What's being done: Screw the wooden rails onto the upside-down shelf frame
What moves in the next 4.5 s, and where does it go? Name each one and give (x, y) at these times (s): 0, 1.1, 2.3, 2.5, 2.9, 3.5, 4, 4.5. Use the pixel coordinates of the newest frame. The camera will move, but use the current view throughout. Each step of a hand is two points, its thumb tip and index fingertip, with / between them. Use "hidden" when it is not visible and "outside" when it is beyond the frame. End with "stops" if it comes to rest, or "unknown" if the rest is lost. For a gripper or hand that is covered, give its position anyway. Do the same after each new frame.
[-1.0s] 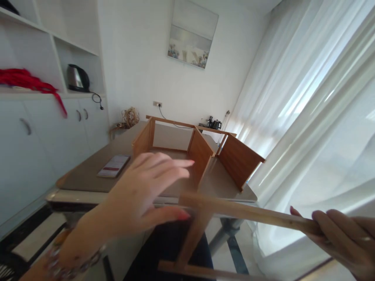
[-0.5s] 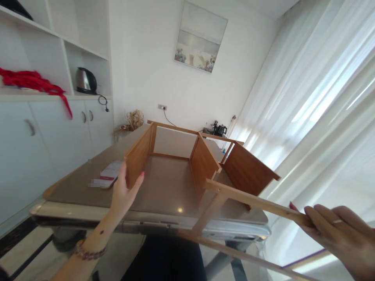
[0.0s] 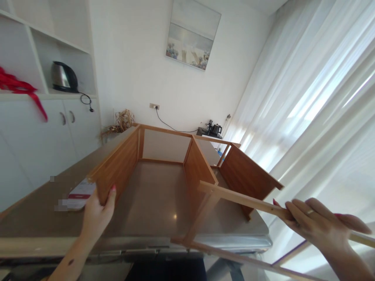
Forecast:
ladder-shaped wooden rail frame: (293, 242) (248, 197) (221, 181) (220, 183) (207, 187) (179, 195) (174, 194) (172, 190)
wooden shelf frame with three panels: (198, 170) (195, 166) (189, 157) (190, 158) (189, 161) stops
left hand: (116, 189)/(113, 183) (115, 185)/(109, 183) (119, 172)/(117, 169) (122, 172)/(118, 166) (80, 192)/(74, 177) (88, 188)/(109, 194) (99, 179)/(103, 186) (110, 176)/(111, 182)
right hand: (286, 200)/(298, 210) (234, 174)/(246, 181) (213, 158)/(223, 165) (211, 159)/(222, 165) unknown

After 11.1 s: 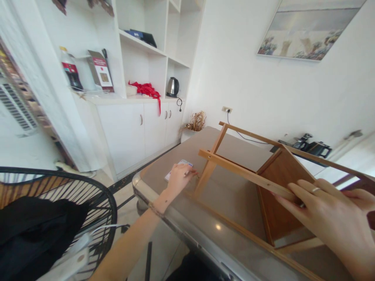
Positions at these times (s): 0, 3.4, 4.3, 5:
ladder-shaped wooden rail frame: (305, 242) (251, 216) (302, 241) (303, 236)
left hand: (195, 172)/(193, 173) (211, 159)/(210, 158) (211, 160)/(215, 152) (212, 160)/(214, 154)

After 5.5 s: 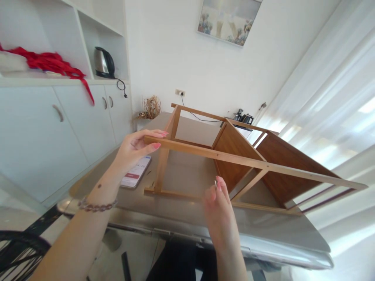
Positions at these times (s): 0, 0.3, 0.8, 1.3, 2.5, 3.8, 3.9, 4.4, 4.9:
ladder-shaped wooden rail frame: (251, 184) (247, 184) (242, 184) (228, 182) (207, 172) (209, 168) (210, 168) (211, 170) (214, 170)
small metal hex key: (216, 184) (205, 182) (195, 193) (169, 180) (194, 188) (162, 149) stops
right hand: (219, 185)/(216, 178) (211, 184)/(211, 180) (212, 188)/(191, 193) (185, 164)/(179, 182) (205, 193)/(198, 188) (168, 159)/(165, 159) (167, 161)/(164, 160) (165, 162)/(162, 162) (162, 155)/(174, 166)

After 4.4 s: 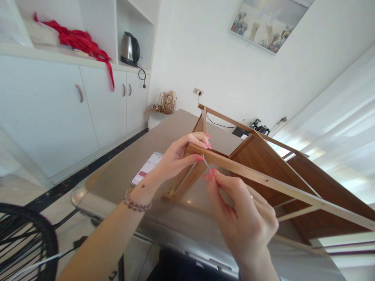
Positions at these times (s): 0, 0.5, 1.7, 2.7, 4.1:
ladder-shaped wooden rail frame: (290, 215) (296, 217) (286, 232) (288, 228) (279, 227)
left hand: (202, 160)/(206, 150) (202, 158)/(207, 151) (202, 151)/(209, 146) (203, 162)/(215, 153) (205, 160)/(208, 151)
right hand: (212, 182)/(212, 183) (214, 175)/(222, 189) (202, 166)/(209, 183) (205, 161)/(203, 172) (189, 185)/(179, 197)

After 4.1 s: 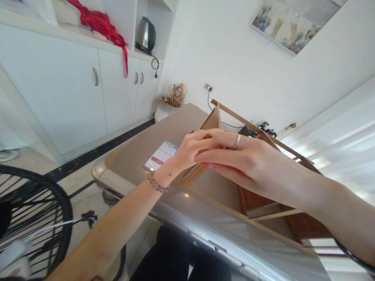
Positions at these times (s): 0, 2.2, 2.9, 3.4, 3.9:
left hand: (218, 151)/(220, 143) (217, 149)/(220, 143) (218, 150)/(228, 147) (218, 150)/(227, 146) unknown
right hand: (210, 166)/(200, 175) (208, 146)/(214, 155) (228, 161)/(238, 164) (228, 173)/(227, 164) (222, 150)/(228, 162)

